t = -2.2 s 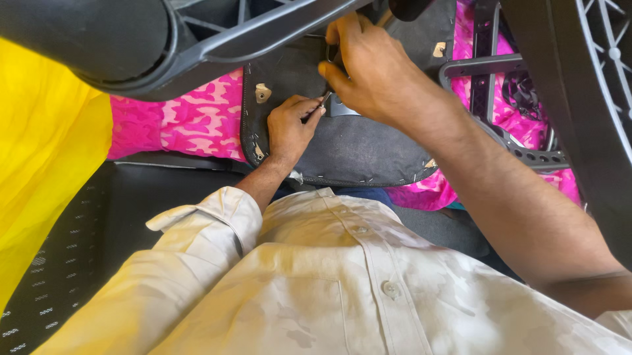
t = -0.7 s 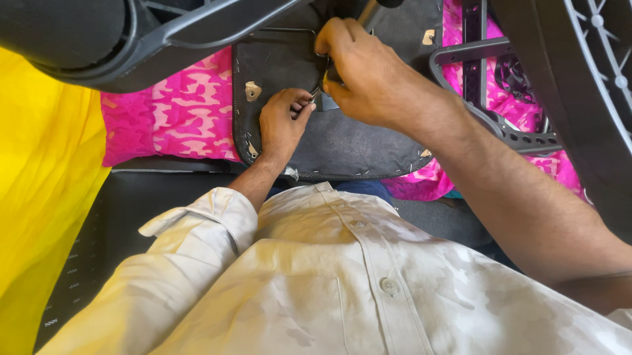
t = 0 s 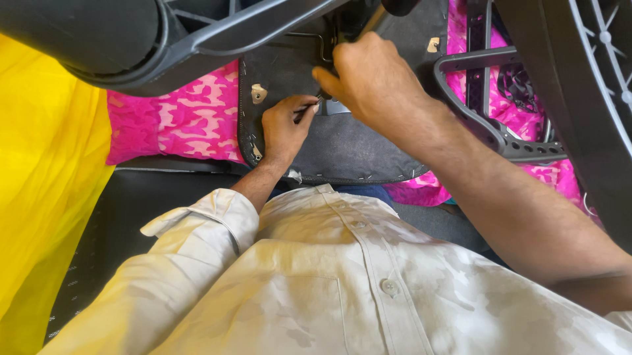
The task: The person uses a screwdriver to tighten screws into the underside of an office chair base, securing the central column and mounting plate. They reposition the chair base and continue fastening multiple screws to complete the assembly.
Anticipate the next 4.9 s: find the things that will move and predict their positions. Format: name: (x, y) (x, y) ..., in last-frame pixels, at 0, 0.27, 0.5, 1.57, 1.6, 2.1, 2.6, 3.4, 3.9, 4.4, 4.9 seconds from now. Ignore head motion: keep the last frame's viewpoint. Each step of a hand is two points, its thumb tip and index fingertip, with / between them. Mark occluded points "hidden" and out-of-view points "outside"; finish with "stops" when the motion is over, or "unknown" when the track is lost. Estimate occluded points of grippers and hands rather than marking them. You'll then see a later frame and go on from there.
right hand: (322, 75)/(351, 73) (322, 82)/(326, 71) (318, 69)/(348, 69) (325, 92)/(326, 75) (325, 94)/(326, 78) (324, 97)/(343, 81) (320, 83)/(346, 80) (321, 101)/(325, 94) (316, 93)/(335, 89) (321, 94)/(353, 83) (331, 85)/(359, 89)

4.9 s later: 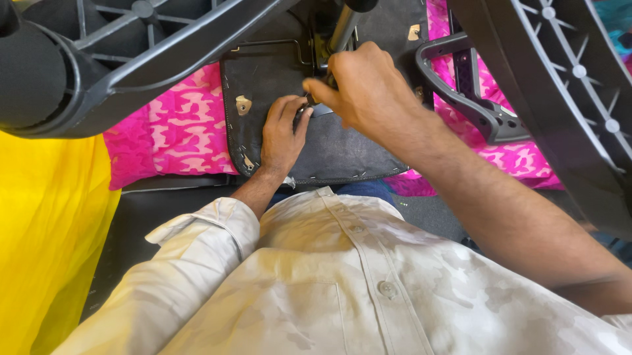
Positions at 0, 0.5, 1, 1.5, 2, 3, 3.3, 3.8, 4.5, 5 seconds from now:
black and yellow screwdriver: (320, 89) (314, 92) (308, 90) (311, 84) (317, 85) (308, 93) (320, 77) (321, 86) (315, 88) (327, 60)
left hand: (309, 111)/(303, 100) (308, 108)/(305, 100) (308, 104)/(303, 98) (313, 100)/(310, 91) (323, 101)/(318, 78) (315, 105)/(311, 86) (322, 95)/(315, 79) (318, 106)/(314, 79) (313, 104)/(306, 84) (300, 91)/(303, 65)
right hand: (316, 90)/(346, 90) (304, 82)/(341, 81) (296, 74)/(331, 71) (311, 92)/(319, 61) (319, 96)/(313, 69) (306, 103)/(303, 83) (305, 86)/(309, 57) (315, 108)/(311, 75) (295, 100)/(320, 69) (301, 76)/(332, 46)

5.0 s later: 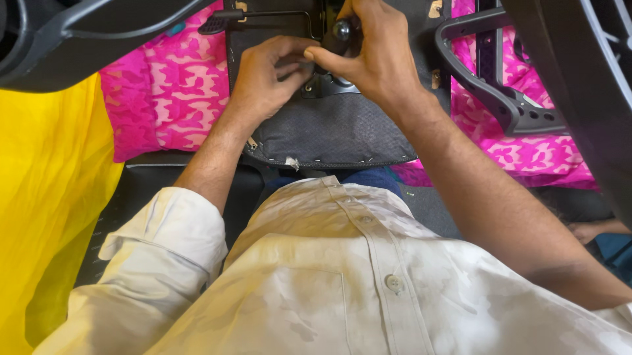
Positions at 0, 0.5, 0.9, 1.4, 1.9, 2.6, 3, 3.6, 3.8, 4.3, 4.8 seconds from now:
black and yellow screwdriver: (341, 35) (325, 52) (314, 63) (329, 58) (333, 59) (332, 51) (335, 52) (333, 47) (337, 48) (341, 47) (332, 58)
left hand: (311, 69)/(315, 41) (324, 82)/(316, 60) (319, 90)/(320, 65) (322, 86)/(320, 66) (330, 84)/(326, 64) (329, 84)/(323, 65) (331, 82)/(326, 66) (327, 83)/(329, 58) (325, 81)/(320, 61) (329, 83)/(325, 72) (329, 87)/(323, 76)
right hand: (312, 52)/(347, 19) (299, 70)/(323, 33) (300, 85)/(316, 43) (297, 67)/(320, 37) (306, 75)/(320, 43) (314, 68)/(325, 36) (315, 73)/(337, 34) (322, 73)/(335, 30) (321, 67)/(340, 28) (311, 62)/(334, 27) (316, 77)/(317, 44)

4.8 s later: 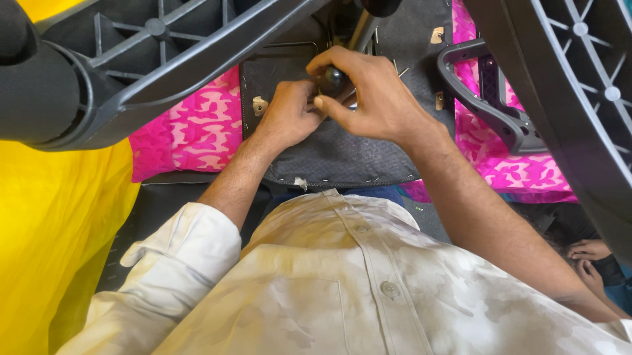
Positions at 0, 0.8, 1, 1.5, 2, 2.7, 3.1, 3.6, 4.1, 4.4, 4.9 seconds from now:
black and yellow screwdriver: (333, 82) (332, 85) (327, 86) (333, 84) (330, 86) (326, 84) (324, 87) (331, 86) (331, 82) (335, 78) (342, 93)
left hand: (331, 105)/(325, 95) (334, 110)/(328, 97) (331, 111)/(327, 103) (339, 115)/(328, 103) (339, 108)/(330, 99) (326, 111)/(317, 109) (327, 109)/(323, 104) (330, 107)/(324, 103) (335, 108)/(326, 89) (344, 101)/(340, 84) (358, 115)/(347, 92)
right hand: (318, 99)/(319, 69) (307, 103)/(335, 63) (319, 108)/(322, 71) (317, 98)/(333, 72) (319, 80)/(351, 84) (330, 92)/(319, 73) (327, 93)/(317, 72) (327, 78)/(351, 77) (325, 89)/(328, 74) (328, 85)/(339, 73) (325, 72)/(361, 93)

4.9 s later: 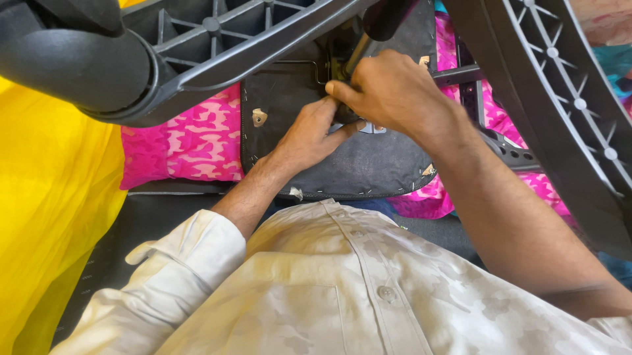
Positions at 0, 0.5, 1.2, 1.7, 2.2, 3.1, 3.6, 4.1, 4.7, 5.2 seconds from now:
black and yellow screwdriver: (348, 106) (343, 94) (344, 87) (345, 86) (346, 86) (337, 102) (332, 100) (329, 100) (325, 96) (344, 90)
left hand: (359, 128)/(350, 106) (357, 105)/(335, 79) (348, 105)/(344, 78) (344, 107)/(337, 90) (348, 113)/(342, 102) (333, 123)/(327, 102) (300, 122)/(303, 111) (303, 125)/(303, 115) (305, 128)/(304, 113) (308, 123)/(308, 113)
right hand: (333, 86)/(365, 108) (331, 72)/(359, 82) (334, 95)/(351, 82) (331, 97)/(363, 84) (331, 95)/(359, 88) (336, 85)/(359, 106) (331, 91)/(358, 104) (323, 83)/(352, 104) (314, 109)/(334, 105) (328, 107)/(342, 93)

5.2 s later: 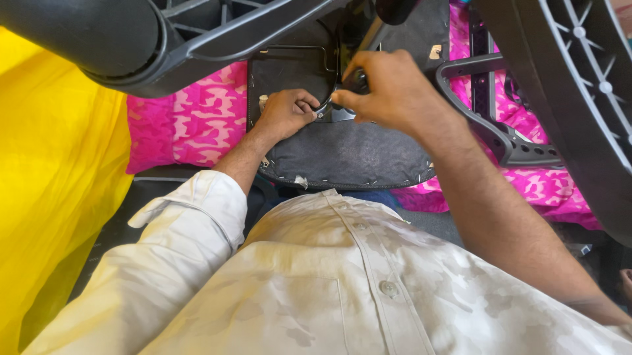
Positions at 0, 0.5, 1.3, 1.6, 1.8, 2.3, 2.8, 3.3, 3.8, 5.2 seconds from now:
black and yellow screwdriver: (354, 81) (419, 78) (421, 92) (419, 76) (417, 86) (417, 116) (412, 125) (414, 124) (413, 124) (472, 94)
black wheeled chair base with column and mounting plate: (387, 20) (387, 20) (387, 20) (387, 20) outside outside outside outside outside outside
left hand: (315, 116)/(315, 105) (317, 112)/(312, 106) (323, 98)/(314, 92) (344, 85)/(319, 59) (350, 78)/(318, 51) (346, 72)/(327, 41) (340, 78)/(328, 42) (338, 73)/(329, 57) (338, 73)/(326, 55) outside
right hand: (338, 98)/(352, 84) (460, 46)/(440, 78) (457, 65)/(435, 83) (455, 41)/(426, 64) (437, 49)/(420, 71) (397, 93)/(406, 89) (384, 105)/(395, 94) (384, 103)/(395, 102) (384, 103)/(393, 102) (525, 19)/(491, 15)

